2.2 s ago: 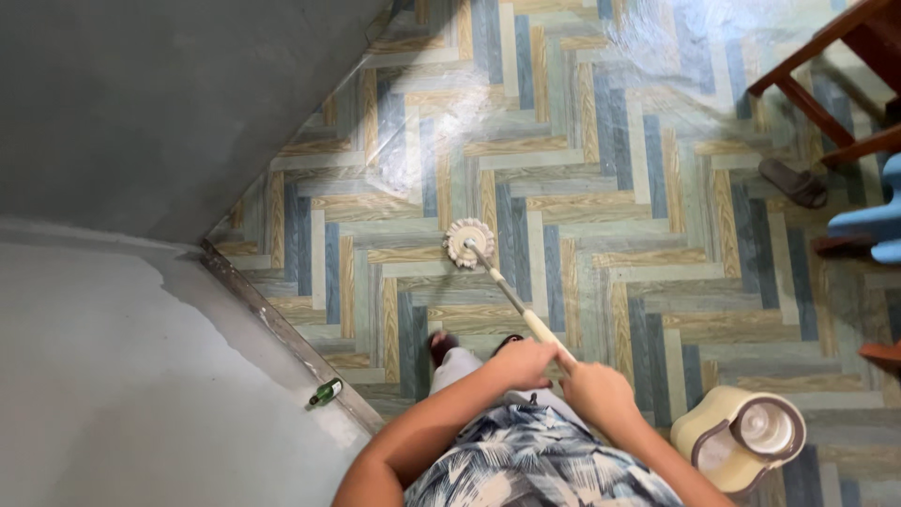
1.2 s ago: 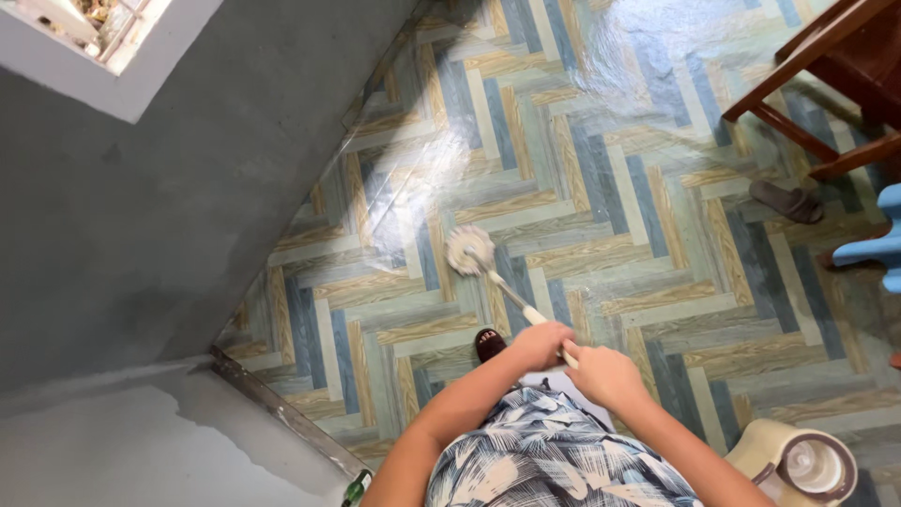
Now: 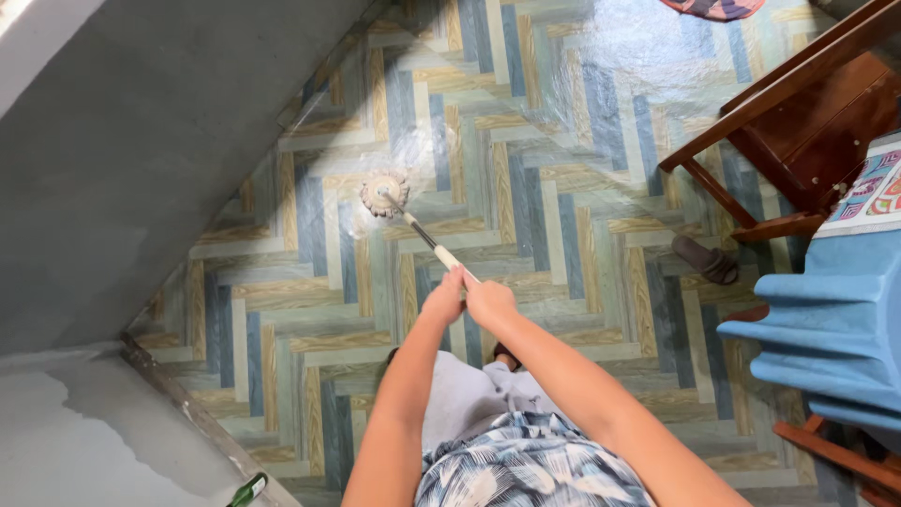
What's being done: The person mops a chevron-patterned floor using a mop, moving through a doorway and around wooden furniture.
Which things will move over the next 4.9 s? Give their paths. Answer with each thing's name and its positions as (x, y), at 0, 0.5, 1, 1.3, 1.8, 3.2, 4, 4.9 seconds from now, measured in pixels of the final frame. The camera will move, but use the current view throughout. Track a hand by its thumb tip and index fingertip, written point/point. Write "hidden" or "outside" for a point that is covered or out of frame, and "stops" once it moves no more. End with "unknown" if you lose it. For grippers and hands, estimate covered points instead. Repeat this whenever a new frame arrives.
spin mop with round white head and cream handle: (424, 235) (514, 268) (454, 153) (527, 157) (474, 82) (580, 59) (622, 83) (730, 65)
left hand: (471, 296)/(466, 262) (557, 330)/(560, 318) (517, 226)/(521, 186) (571, 227)/(577, 210) (522, 124)/(516, 120) (556, 174)/(573, 125) (573, 166)/(608, 132) (658, 140)/(703, 112)
right hand: (470, 291)/(462, 275) (566, 340)/(564, 316) (521, 208)/(515, 194) (590, 202)/(587, 182) (531, 136)/(519, 129) (575, 130)/(581, 122) (596, 140)/(604, 136) (680, 125)/(695, 120)

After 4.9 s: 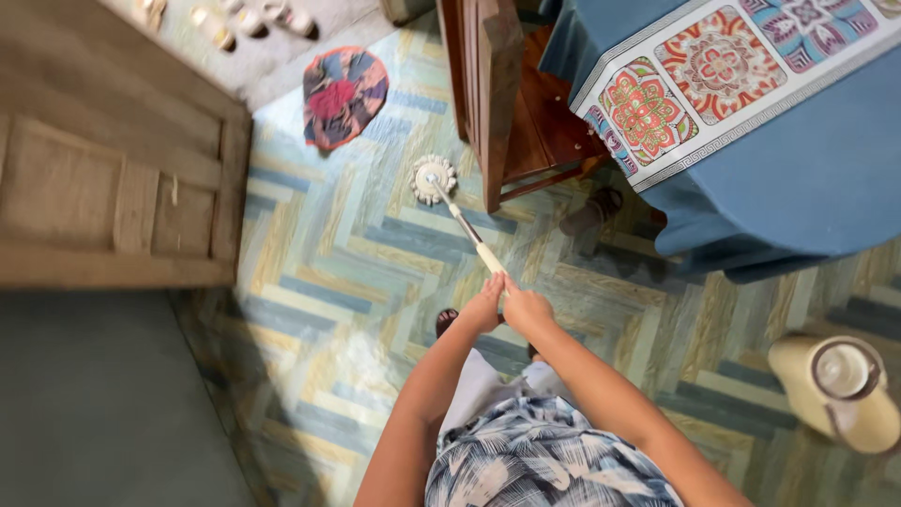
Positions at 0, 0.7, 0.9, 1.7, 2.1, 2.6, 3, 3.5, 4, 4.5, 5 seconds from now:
spin mop with round white head and cream handle: (467, 228) (442, 192) (437, 231) (404, 259) (463, 330) (452, 362) (432, 392) (489, 479) (530, 466) (560, 372) (626, 426)
left hand: (509, 315)/(500, 265) (456, 300)/(456, 246) (463, 314)/(471, 286) (455, 320)/(454, 306) (530, 380)/(523, 359) (540, 410)/(515, 373) (512, 419)/(492, 394) outside/(549, 485) outside/(591, 473) (605, 478)/(594, 424) (689, 485)/(671, 441)
right hand: (506, 301)/(505, 278) (464, 275)/(468, 251) (457, 326)/(458, 295) (454, 335)/(449, 322) (539, 393)/(523, 368) (548, 426)/(517, 395) (527, 447)/(494, 423) outside outside (611, 469)/(598, 432) outside/(704, 487)

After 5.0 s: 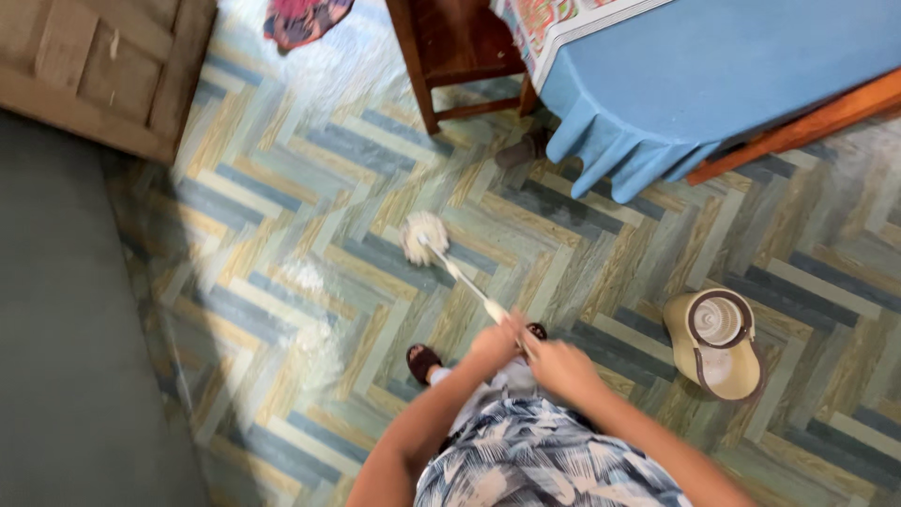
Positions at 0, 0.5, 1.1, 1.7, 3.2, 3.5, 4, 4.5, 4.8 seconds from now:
spin mop with round white head and cream handle: (472, 286) (524, 262) (531, 221) (564, 211) (556, 227) (572, 315) (491, 318) (464, 383) (454, 391)
left hand: (521, 352)/(516, 315) (577, 348)/(572, 303) (562, 315)/(558, 265) (580, 307)/(582, 256) (593, 296)/(588, 275) (628, 377)/(618, 360) (540, 358)/(536, 340) (543, 436)/(519, 399) (534, 451)/(509, 415)
right hand: (533, 361)/(520, 337) (588, 347)/(577, 310) (571, 311)/(569, 281) (586, 303)/(587, 271) (603, 322)/(594, 290) (665, 399)/(639, 358) (571, 399)/(548, 367) (547, 448)/(526, 419) (536, 460)/(514, 426)

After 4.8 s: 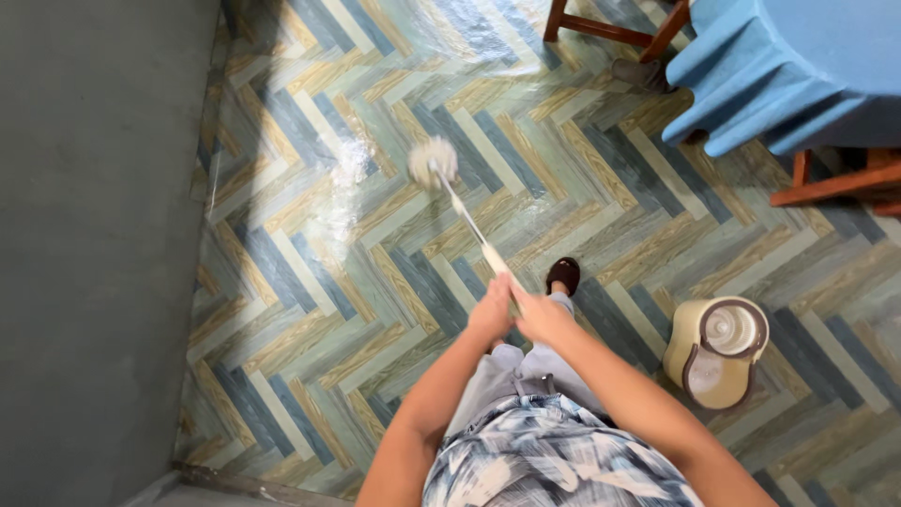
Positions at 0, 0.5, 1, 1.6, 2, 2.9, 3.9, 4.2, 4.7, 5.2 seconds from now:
spin mop with round white head and cream handle: (473, 227) (457, 256) (613, 293) (662, 262) (711, 234) (736, 162) (824, 253) (711, 256) (816, 278) (658, 311)
left hand: (516, 318)/(509, 277) (516, 313)/(505, 294) (645, 366)/(645, 331) (696, 331)/(685, 291) (717, 328)/(721, 285) (701, 246)/(716, 207) (809, 341)/(811, 327) (724, 325)/(728, 307) (818, 351)/(819, 336) (694, 367)/(690, 346)
right hand: (519, 314)/(513, 280) (527, 328)/(509, 305) (699, 393)/(680, 352) (734, 352)/(725, 317) (740, 339)/(741, 306) (735, 239)/(748, 213) (877, 357)/(878, 322) (778, 339)/(763, 325) (899, 386)/(880, 350) (746, 402)/(721, 375)

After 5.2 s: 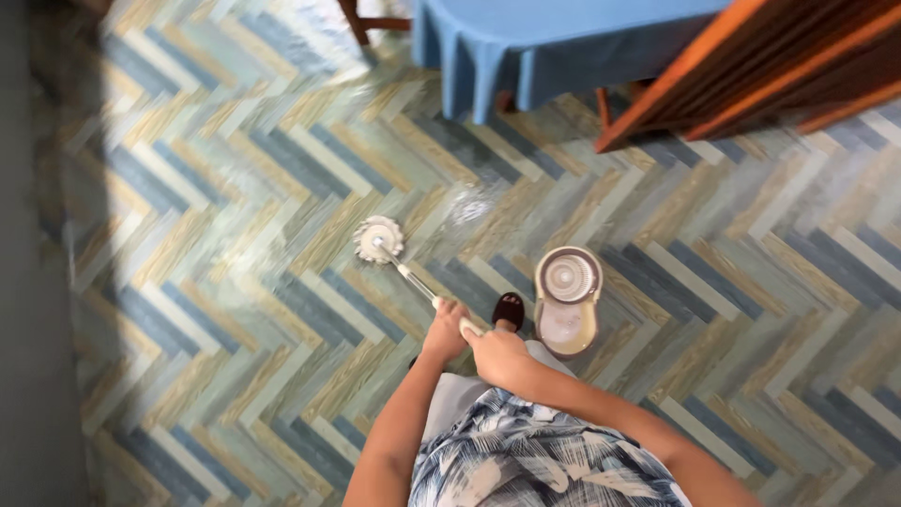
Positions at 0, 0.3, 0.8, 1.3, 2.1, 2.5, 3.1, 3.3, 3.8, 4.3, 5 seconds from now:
spin mop with round white head and cream handle: (420, 284) (448, 291) (340, 353) (385, 343) (289, 139) (231, 54) outside outside outside outside outside
left hand: (477, 327)/(472, 309) (506, 336)/(506, 318) (394, 388)/(391, 373) (449, 394)/(439, 357) (357, 231)/(325, 192) (284, 156)/(256, 133) (194, 7)/outside outside outside outside outside
right hand: (487, 350)/(471, 331) (508, 359)/(499, 341) (383, 421)/(378, 404) (435, 422)/(424, 396) (336, 192)/(338, 176) (272, 105)/(276, 88) outside outside outside outside outside

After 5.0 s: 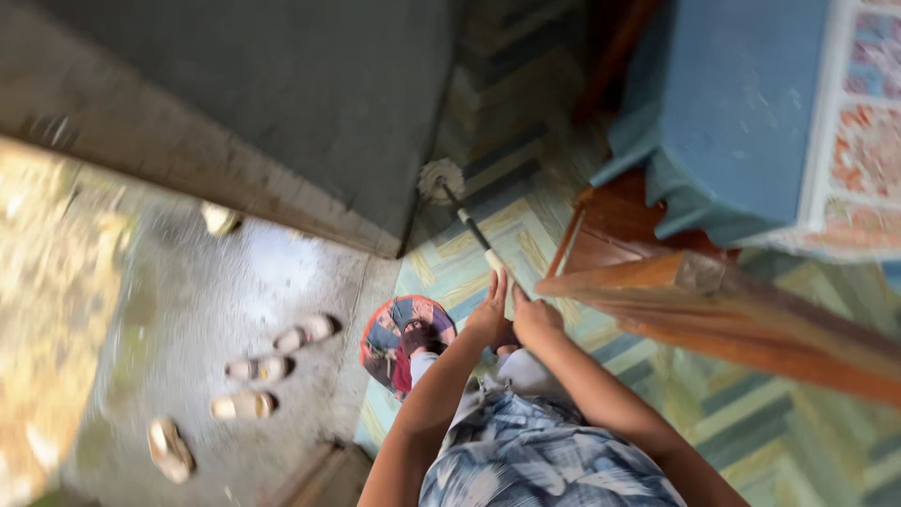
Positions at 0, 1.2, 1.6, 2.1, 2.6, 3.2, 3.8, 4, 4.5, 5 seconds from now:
spin mop with round white head and cream handle: (477, 234) (473, 281) (474, 245) (506, 325) (474, 326) (445, 330) (463, 314) (492, 327) (507, 232) (554, 175)
left hand: (504, 321)/(510, 278) (452, 357)/(478, 339) (446, 325)/(467, 296) (461, 410)/(494, 382) (449, 421)/(469, 400) (438, 412)/(442, 402) (463, 404)/(487, 382) (461, 417)/(493, 395) (463, 308)/(490, 301) (517, 250)/(546, 229)
right hand: (517, 309)/(518, 285) (442, 366)/(463, 345) (434, 335)/(459, 312) (457, 412)/(491, 395) (445, 451)/(467, 416) (441, 436)/(450, 402) (458, 416)/(472, 381) (459, 423)/(479, 402) (459, 308)/(484, 296) (510, 241)/(533, 237)

